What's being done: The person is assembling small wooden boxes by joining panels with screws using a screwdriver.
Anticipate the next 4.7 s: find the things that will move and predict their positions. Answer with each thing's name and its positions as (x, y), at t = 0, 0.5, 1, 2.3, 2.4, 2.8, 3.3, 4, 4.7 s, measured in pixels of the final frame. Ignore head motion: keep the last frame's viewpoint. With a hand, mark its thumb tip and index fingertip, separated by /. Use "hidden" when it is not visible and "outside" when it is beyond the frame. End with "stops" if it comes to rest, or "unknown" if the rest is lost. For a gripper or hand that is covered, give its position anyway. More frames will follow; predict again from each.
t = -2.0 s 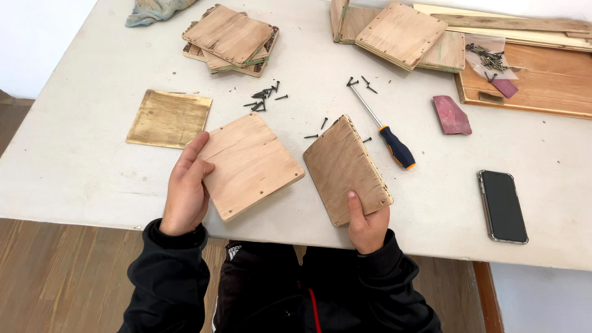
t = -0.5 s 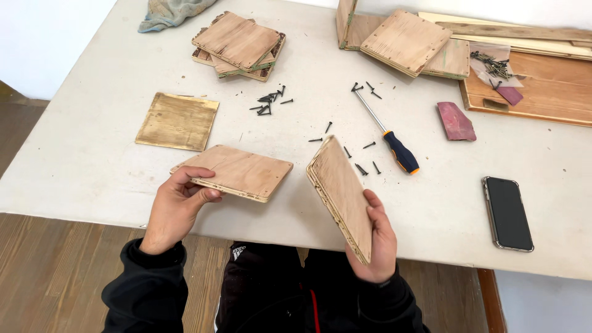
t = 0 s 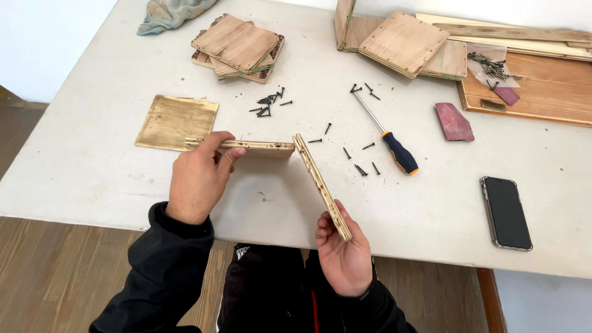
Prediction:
light square plywood panel: (245, 148) (250, 140) (245, 134) (260, 128) (261, 128) (266, 128) stops
darker square plywood panel: (322, 188) (314, 180) (304, 180) (318, 177) (319, 177) (325, 176) stops
left hand: (241, 149)/(231, 139) (268, 140)/(253, 131) (284, 136)/(279, 126) (304, 132)/(311, 126) (306, 133)/(313, 127) (314, 133)/(315, 127) (318, 131)/(318, 125) (317, 127)/(323, 122) (332, 115)/(322, 126)
right hand: (344, 214)/(335, 203) (332, 223)/(311, 210) (288, 245)/(314, 204) (309, 216)/(313, 185) (310, 216)/(312, 187) (319, 215)/(326, 182) (320, 215)/(327, 183) (319, 213)/(323, 186) (320, 217)/(324, 190)

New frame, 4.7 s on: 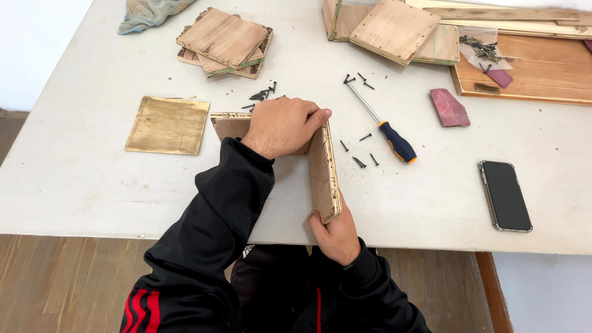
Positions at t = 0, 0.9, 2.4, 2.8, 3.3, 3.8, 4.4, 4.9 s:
left hand: (327, 108)/(317, 120) (324, 108)/(314, 120) (323, 108)/(315, 124) (322, 108)/(314, 124) (323, 108)/(314, 123) (320, 108)/(313, 121) (307, 125)/(313, 116) (313, 122)/(313, 114)
right hand: (320, 212)/(322, 185) (318, 213)/(323, 181) (314, 213)/(327, 174) (313, 219)/(333, 176) (369, 161)/(362, 152) (326, 113)/(310, 113) (328, 115)/(306, 118) (327, 114)/(305, 125)

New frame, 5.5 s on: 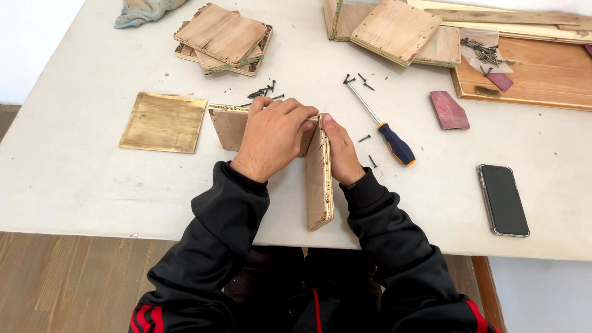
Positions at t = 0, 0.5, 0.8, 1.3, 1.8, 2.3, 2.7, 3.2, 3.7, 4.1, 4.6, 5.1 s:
thin yellowish wooden square: (163, 122) (163, 122) (163, 122) (175, 128) (264, 164) (269, 166) stops
left hand: (312, 121)/(314, 112) (299, 119)/(319, 91) (283, 114)/(305, 84) (186, 142)/(139, 120) (218, 138)/(222, 135) (207, 111)/(222, 115) (247, 126)/(233, 120) (248, 128)/(235, 121) (240, 130)/(228, 121) stops
right hand: (328, 114)/(305, 125) (318, 125)/(304, 104) (305, 126)/(292, 110) (307, 125)/(297, 107) (315, 120)/(307, 106) (313, 120)/(301, 106) (334, 111)/(307, 108) (332, 116)/(309, 116) (328, 108)/(302, 112) (325, 108)/(301, 113) stops

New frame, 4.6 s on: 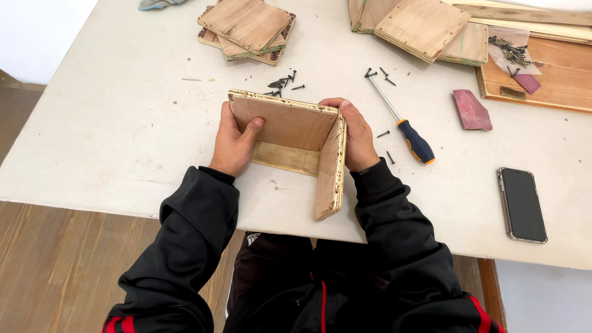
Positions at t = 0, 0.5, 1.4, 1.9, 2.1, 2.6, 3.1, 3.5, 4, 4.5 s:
left hand: (262, 115)/(249, 107) (263, 117)/(249, 108) (260, 112)/(247, 109) (264, 114)/(250, 111) (266, 115)/(250, 111) (242, 110)/(248, 109) (255, 118)/(236, 93) (333, 122)/(336, 110) stops
right hand: (345, 101)/(321, 101) (345, 102)/(320, 105) (333, 105)/(315, 102) (337, 105)/(317, 103) (339, 105)/(319, 103) (337, 105)/(318, 102) (336, 105)/(317, 103) (339, 103)/(317, 102) (362, 98)/(315, 107) (356, 98)/(321, 105)

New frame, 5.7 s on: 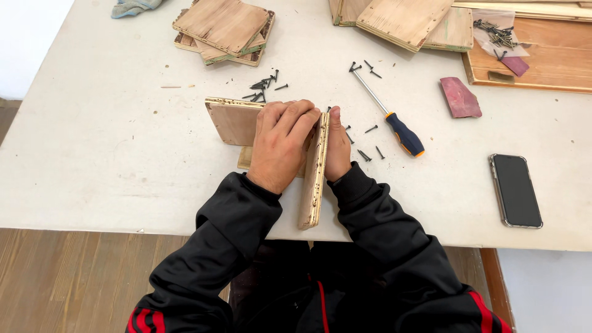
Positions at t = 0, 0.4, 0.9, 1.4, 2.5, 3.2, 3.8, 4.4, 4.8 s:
small black screw: hidden hidden hidden hidden hidden hidden (346, 115) (330, 120) (329, 119)
left hand: (316, 120)/(316, 113) (317, 124)/(318, 117) (317, 120)/(320, 112) (319, 118)/(322, 113) (332, 125)/(331, 114) stops
right hand: (340, 111)/(315, 133) (342, 111)/(317, 135) (334, 109)/(308, 132) (335, 109)/(306, 129) (337, 110)/(301, 118) (354, 117)/(360, 117) (350, 116)/(351, 115) (335, 117)/(332, 118) (335, 113)/(331, 121)

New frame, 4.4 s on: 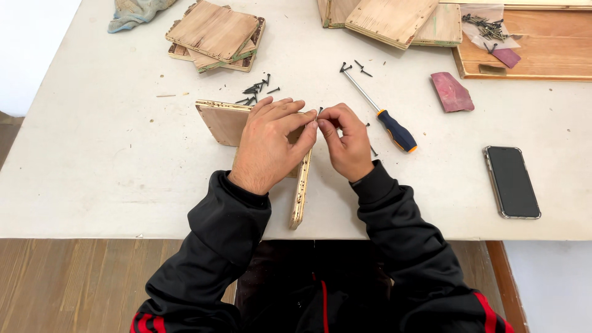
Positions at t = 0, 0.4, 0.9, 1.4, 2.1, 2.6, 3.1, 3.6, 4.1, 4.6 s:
left hand: (317, 123)/(316, 115) (317, 124)/(315, 116) (317, 123)/(315, 115) (317, 124)/(315, 116) (317, 125)/(315, 116) (317, 124)/(315, 116) (316, 124)/(315, 115) (312, 121)/(315, 116) (295, 121)/(310, 105) (311, 112)/(305, 93)
right hand: (322, 116)/(319, 118) (322, 113)/(319, 121) (326, 124)/(326, 114) (326, 113)/(318, 127) (328, 118)/(317, 132) (328, 115)/(318, 138) (327, 119)/(317, 118) (321, 120)/(305, 116) stops

